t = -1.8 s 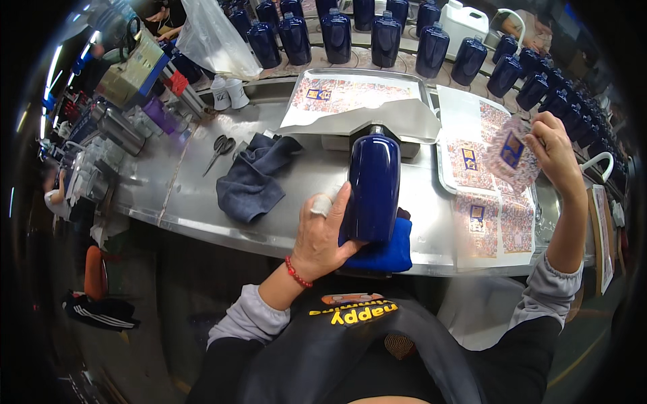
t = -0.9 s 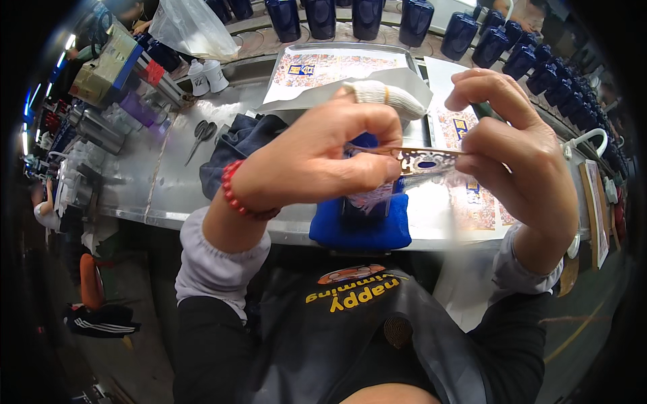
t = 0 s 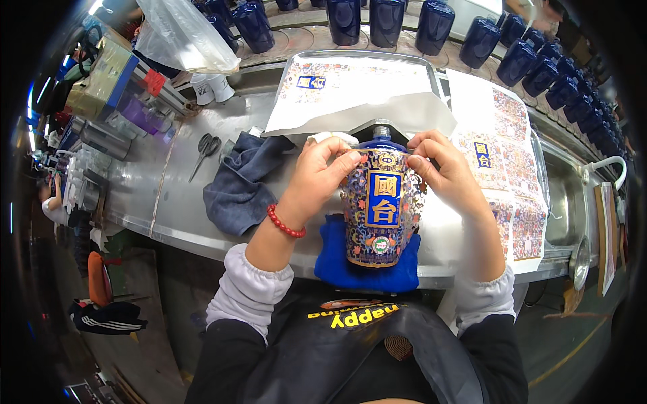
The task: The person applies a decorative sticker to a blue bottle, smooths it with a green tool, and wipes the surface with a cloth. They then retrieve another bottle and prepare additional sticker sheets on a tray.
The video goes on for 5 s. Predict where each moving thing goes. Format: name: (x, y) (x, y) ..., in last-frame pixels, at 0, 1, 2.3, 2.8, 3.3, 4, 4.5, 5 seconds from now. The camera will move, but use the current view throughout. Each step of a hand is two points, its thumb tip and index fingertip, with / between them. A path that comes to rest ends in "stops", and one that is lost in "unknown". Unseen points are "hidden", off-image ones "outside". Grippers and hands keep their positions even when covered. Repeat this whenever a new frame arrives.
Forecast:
left hand: (358, 156)/(358, 163) (367, 235)/(353, 156) (362, 249)/(350, 155) (363, 244)/(349, 152) (364, 243)/(350, 152) (362, 259)/(362, 161) (360, 257)/(360, 160) (364, 251)/(357, 160)
right hand: (409, 160)/(419, 168) (402, 222)/(412, 164) (393, 242)/(409, 162) (393, 244)/(411, 158) (397, 238)/(411, 157) (397, 267)/(410, 163) stops

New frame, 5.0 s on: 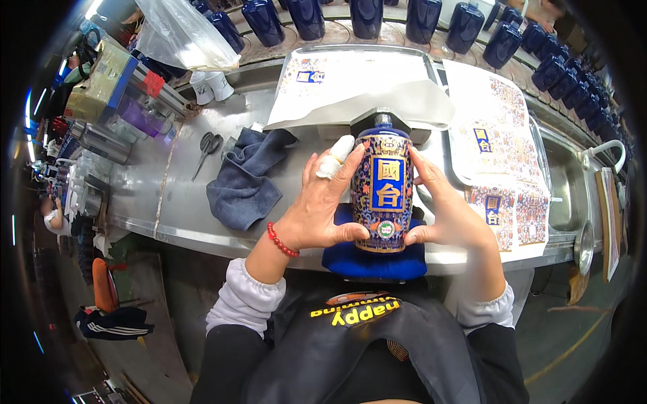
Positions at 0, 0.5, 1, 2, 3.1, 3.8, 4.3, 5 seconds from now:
green plastic scraper: hidden hidden (395, 159) (423, 181) (429, 183) (438, 161) hidden hidden
left hand: (371, 238)/(359, 148) (376, 231)/(362, 139) (375, 233)/(354, 140) (398, 285)/(358, 209) (385, 212)/(351, 148) (386, 205)/(370, 134) (393, 218)/(376, 142) (396, 203)/(387, 136)
right hand: (402, 250)/(411, 149) (403, 241)/(411, 143) (411, 180)/(401, 161) (414, 167)/(422, 163) (423, 175)/(431, 169) (435, 159)/(433, 140) (433, 179)/(414, 140) (434, 184)/(423, 150)

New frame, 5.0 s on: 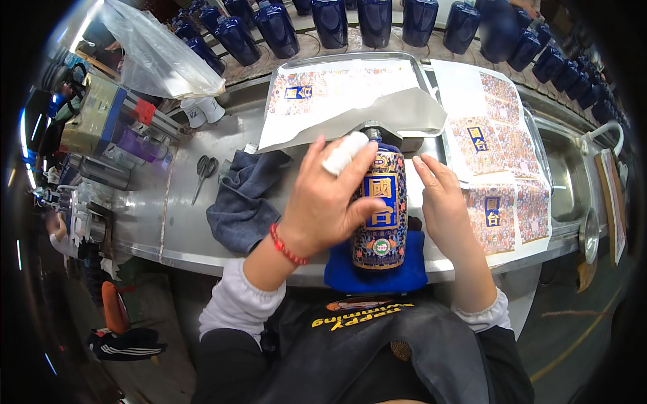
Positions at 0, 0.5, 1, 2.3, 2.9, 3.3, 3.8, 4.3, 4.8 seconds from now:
ornate floral sticker with blue and gold label: (380, 205) (361, 202) (361, 191) (366, 170) (380, 258) (378, 203) (362, 201) stops
left hand: (391, 221)/(377, 153) (377, 267)/(359, 203) (378, 264)/(397, 225) (421, 271)/(393, 190) (422, 228)/(384, 151) (414, 218)/(372, 149) (389, 302)/(365, 219) (385, 295)/(367, 226) (395, 292)/(399, 251)
right hand: (431, 193)/(417, 160) (411, 229)/(419, 186) (390, 269)/(405, 211) (393, 259)/(401, 214) (393, 268)/(400, 216) (394, 267)/(400, 216) (398, 260)/(403, 211) (397, 255)/(406, 211) (397, 255)/(406, 211)

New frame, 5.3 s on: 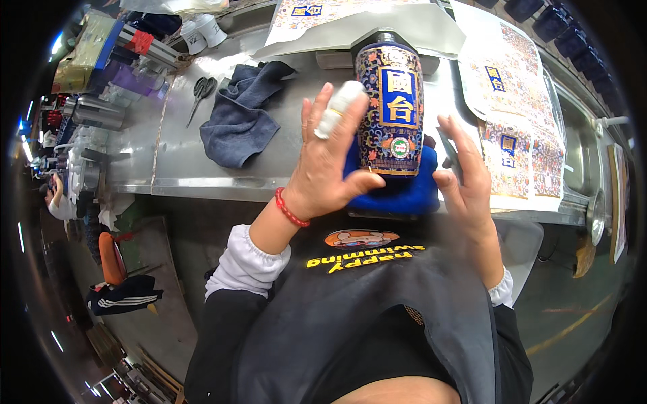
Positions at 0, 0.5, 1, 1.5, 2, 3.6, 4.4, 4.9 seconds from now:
ornate floral sticker with blue and gold label: (396, 104) (395, 105) (394, 106) (393, 113) (383, 112) (370, 106) (381, 93) (384, 99)
green plastic scraper: (450, 154) (433, 155) (445, 149) (385, 100) (386, 179) (435, 156) (455, 146) (423, 108)
left hand: (382, 181)/(365, 99) (382, 173)/(358, 92) (394, 182)/(369, 95) (399, 180)/(356, 102) (390, 185)/(353, 108) (387, 180)/(348, 103) (405, 202)/(419, 127) (390, 131)/(378, 60)
right hand: (422, 174)/(442, 119) (408, 176)/(427, 117) (432, 143)/(438, 133) (394, 99)/(384, 84) (410, 144)/(399, 135) (440, 145)/(437, 132) (458, 134)/(458, 122) (422, 109)/(418, 91)

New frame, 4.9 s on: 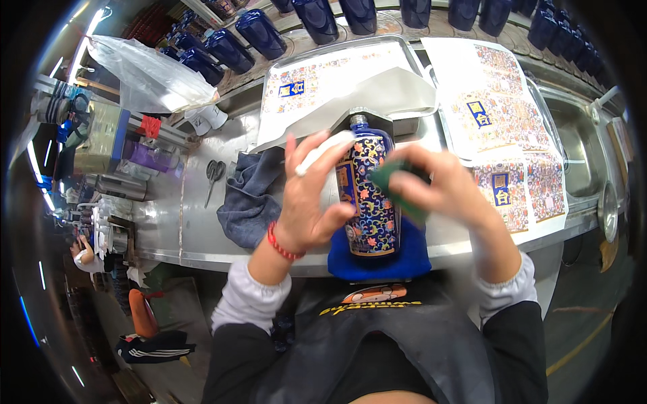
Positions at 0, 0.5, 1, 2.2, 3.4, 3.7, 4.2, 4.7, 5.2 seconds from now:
dark blue bottle: (368, 190) (369, 189) (369, 191) (377, 187) (381, 185) (375, 188) (369, 190) stops
ornate floral sticker with blue and gold label: (357, 190) (366, 188) (372, 189) (382, 180) (389, 182) (388, 189) (381, 188) stops
green plastic scraper: (397, 185) (365, 223) hidden (403, 282) (374, 141) (368, 158) (425, 166) (430, 169) (428, 171)
left hand: (364, 221)/(349, 150) (372, 254)/(345, 207) (382, 259)/(343, 197) (374, 260)/(338, 184) (382, 253)/(348, 193) (383, 257)/(341, 194) (388, 265)/(354, 188) (365, 207)/(346, 145) (361, 198)/(347, 144)
right hand: (397, 186)/(391, 170) (378, 213)/(359, 200) (390, 126)/(375, 105) (417, 267)/(399, 261) (371, 185)/(363, 173) (368, 190)/(360, 178) (424, 152)/(421, 149) (431, 155)/(426, 149) (432, 160)/(429, 151)

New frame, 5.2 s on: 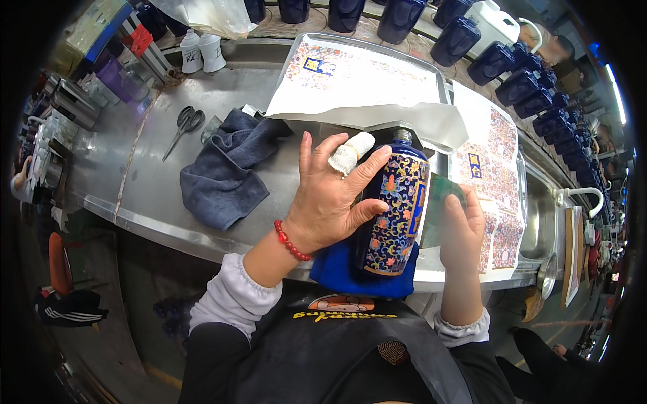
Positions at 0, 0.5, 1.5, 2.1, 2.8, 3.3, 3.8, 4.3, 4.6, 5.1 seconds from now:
ornate floral sticker with blue and gold label: (408, 210) (410, 210) (396, 217) (393, 210) (407, 206) (406, 202) (406, 205) (399, 201) (398, 211) (403, 215)
green plastic scraper: (442, 206) (442, 201) (415, 165) (409, 208) (388, 270) (431, 262) (407, 259) (418, 247) (419, 195) (454, 212)
left hand: (390, 215)/(384, 153) (403, 233)/(396, 159) (378, 231)/(363, 159) (370, 275)/(362, 212) (363, 283)/(365, 239) (380, 297)/(390, 259) (369, 276)/(362, 231) (373, 268)/(352, 206) (374, 275)/(359, 219) (401, 239)/(415, 190)
right hand: (450, 199)/(447, 188) (450, 196)/(447, 181) (421, 152)/(417, 124) (417, 196)/(414, 161) (405, 282)/(393, 273) (430, 262)/(435, 247) (414, 271)/(416, 261) (406, 270)/(410, 259) (406, 219)/(410, 206) (454, 211)/(455, 207)

